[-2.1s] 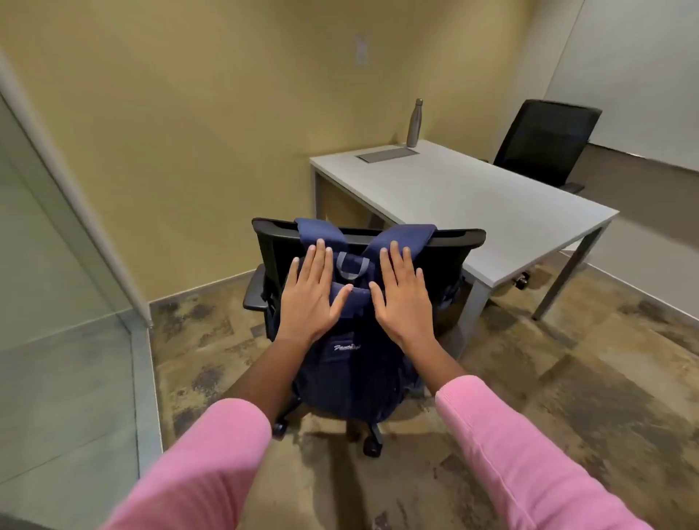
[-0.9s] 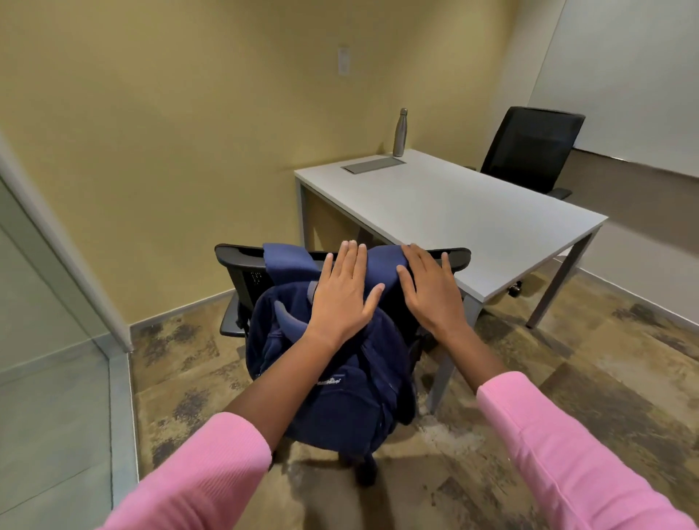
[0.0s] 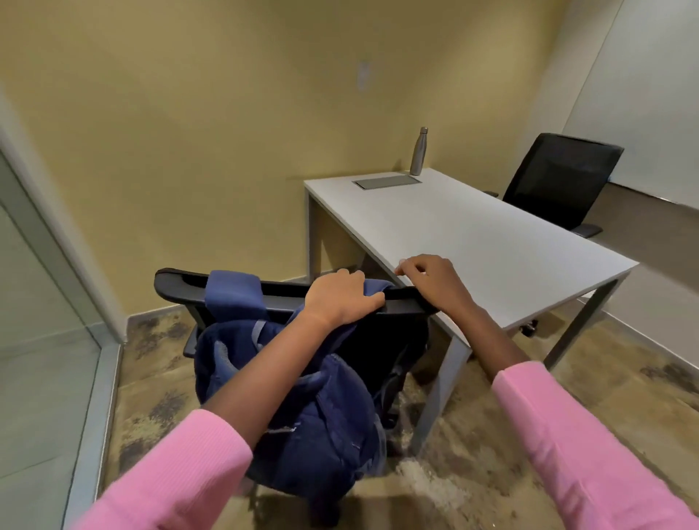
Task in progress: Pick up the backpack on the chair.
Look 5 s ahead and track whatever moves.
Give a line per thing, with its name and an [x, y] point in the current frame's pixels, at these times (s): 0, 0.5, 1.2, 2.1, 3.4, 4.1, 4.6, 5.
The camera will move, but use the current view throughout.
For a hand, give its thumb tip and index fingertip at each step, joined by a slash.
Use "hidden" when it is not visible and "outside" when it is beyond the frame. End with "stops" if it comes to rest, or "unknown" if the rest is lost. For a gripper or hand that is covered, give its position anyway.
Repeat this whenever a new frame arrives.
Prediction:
navy blue backpack: [300, 399] [285, 406] [294, 402] [287, 411] [275, 426] [302, 433] [305, 428] [287, 426]
black office chair: [328, 355] [330, 353] [339, 353] [335, 380] [340, 345] stops
left hand: [381, 290]/[356, 289] [363, 296]/[345, 277] [368, 316]/[344, 291] [313, 362]/[312, 295] [257, 456]/[292, 406] [305, 307]/[306, 297] [283, 292]/[291, 295] [221, 285]/[227, 296]
right hand: [402, 260]/[394, 276] [348, 272]/[343, 289] [408, 256]/[412, 277] [343, 351]/[362, 302] [306, 408]/[313, 372] [336, 399]/[349, 374] [342, 387]/[354, 361] [310, 381]/[321, 354]

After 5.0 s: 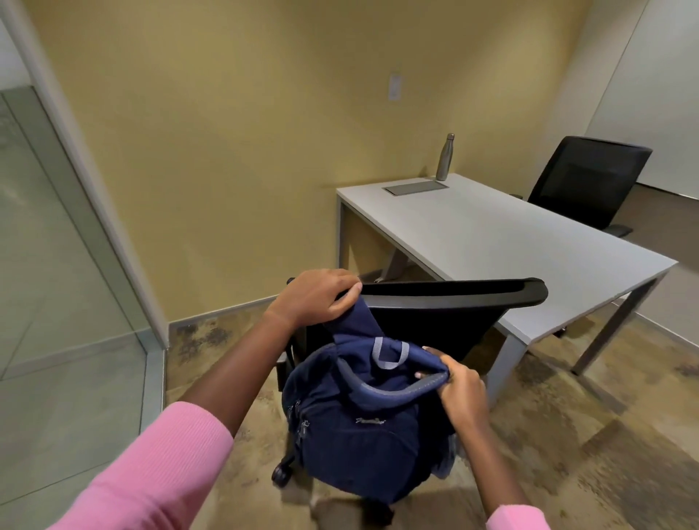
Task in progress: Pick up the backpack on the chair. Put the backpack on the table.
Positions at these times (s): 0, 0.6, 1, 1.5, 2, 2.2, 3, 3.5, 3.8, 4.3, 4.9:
navy blue backpack: [366, 421] [360, 431] [336, 406] [265, 395] [172, 376] [159, 368] [137, 254] [147, 230] [157, 208] [209, 178] [261, 153]
left hand: [363, 285]/[352, 295] [327, 283]/[328, 293] [267, 275]/[276, 274] [211, 341]/[201, 297] [148, 335]/[103, 301] [112, 307]/[102, 298] [78, 184]/[73, 169] [84, 168]/[73, 158] [89, 165]/[84, 160] [164, 139]/[165, 137] [231, 123]/[233, 118]
right hand: [419, 373]/[424, 349] [410, 367]/[409, 342] [397, 343]/[378, 311] [320, 327]/[304, 299] [229, 295]/[201, 263] [215, 279]/[190, 249] [200, 206]/[237, 198] [205, 204]/[215, 200] [197, 178]/[218, 177] [247, 152]/[259, 151] [292, 134]/[303, 134]

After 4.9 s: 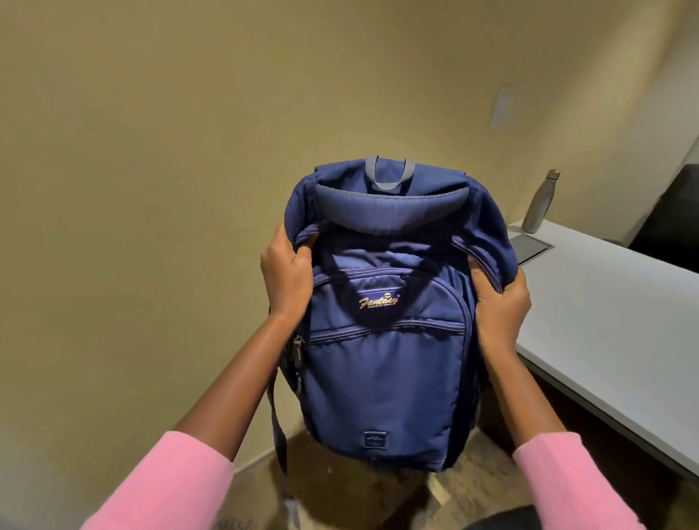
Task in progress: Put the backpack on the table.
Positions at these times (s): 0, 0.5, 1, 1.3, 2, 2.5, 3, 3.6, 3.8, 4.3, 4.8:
navy blue backpack: [391, 317] [404, 236] [448, 196] [474, 183] [470, 189] [470, 185] [464, 201] [462, 206] stops
left hand: [299, 240]/[300, 222] [346, 180]/[350, 156] [406, 144]/[412, 129] [434, 140]/[439, 126] [443, 158]/[443, 140] [453, 161]/[449, 138] [467, 232]/[465, 217] [472, 242]/[462, 229] [474, 243]/[460, 242] [471, 263]/[461, 255] [461, 278]/[448, 271]
right hand: [475, 262]/[492, 255] [479, 202]/[496, 198] [516, 155]/[527, 156] [527, 139]/[533, 141] [501, 154]/[507, 156] [503, 167]/[509, 163] [492, 231]/[505, 227] [490, 253]/[507, 251] [489, 249]/[503, 244] [489, 260]/[502, 256] [480, 273]/[478, 292]

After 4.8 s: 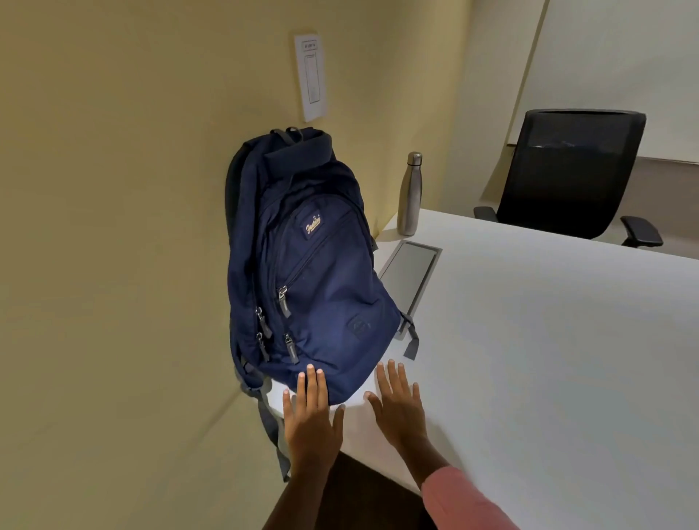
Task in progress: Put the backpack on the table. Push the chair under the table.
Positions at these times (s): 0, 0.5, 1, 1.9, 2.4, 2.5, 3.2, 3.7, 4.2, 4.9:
left hand: [343, 414]/[318, 393] [273, 527]/[251, 479] outside unknown
right hand: [371, 384]/[377, 402] outside/[347, 461] outside unknown

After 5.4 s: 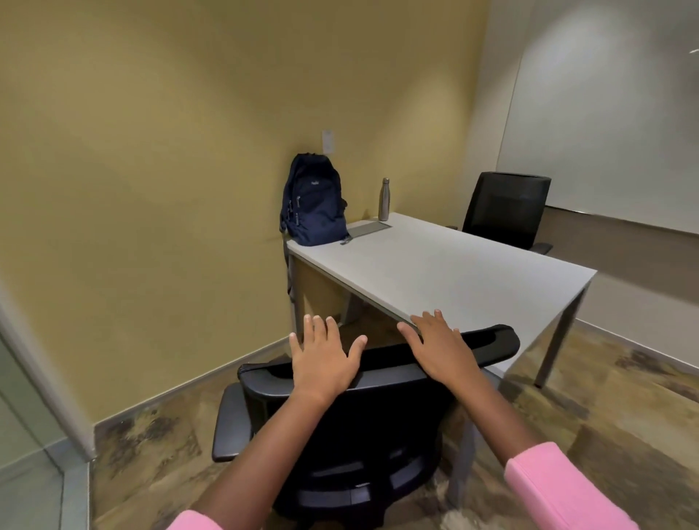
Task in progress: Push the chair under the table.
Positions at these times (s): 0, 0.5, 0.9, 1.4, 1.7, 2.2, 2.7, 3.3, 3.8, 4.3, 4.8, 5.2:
black office chair: [360, 432] [361, 428] [350, 409] [321, 385] [307, 360] [294, 337] [293, 307] [299, 278] [277, 263] [272, 254] [280, 249] [283, 242]
left hand: [361, 334]/[330, 312] [353, 336]/[329, 366] [324, 323]/[304, 348] [305, 320]/[293, 317] [294, 304]/[286, 298] [286, 276]/[285, 277] [292, 258]/[296, 255] [298, 238]/[303, 238] [280, 226]/[294, 228] [272, 223]/[294, 223] [281, 217]/[302, 219] [288, 215]/[307, 214]
right hand: [400, 323]/[408, 316] [403, 361]/[394, 336] [382, 342]/[375, 328] [327, 322]/[339, 317] [302, 309]/[326, 296] [288, 291]/[314, 279] [291, 263]/[317, 259] [295, 242]/[321, 242] [274, 233]/[306, 233] [271, 225]/[304, 227] [282, 221]/[312, 224] [287, 215]/[316, 219]

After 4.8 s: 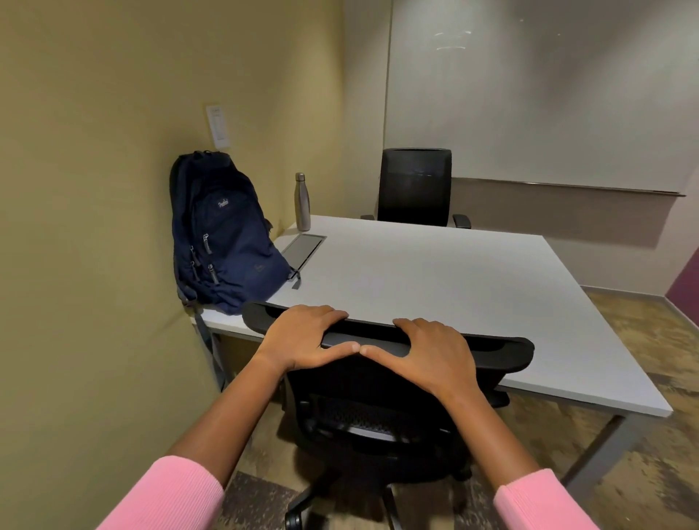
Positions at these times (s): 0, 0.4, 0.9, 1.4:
black office chair: [380, 415] [346, 382] [342, 360] [347, 363]
left hand: [362, 343]/[350, 308] [338, 318]/[335, 288] [341, 298]/[341, 275] [344, 298]/[337, 282]
right hand: [362, 349]/[392, 317] [339, 320]/[373, 298] [346, 301]/[375, 288] [347, 303]/[379, 287]

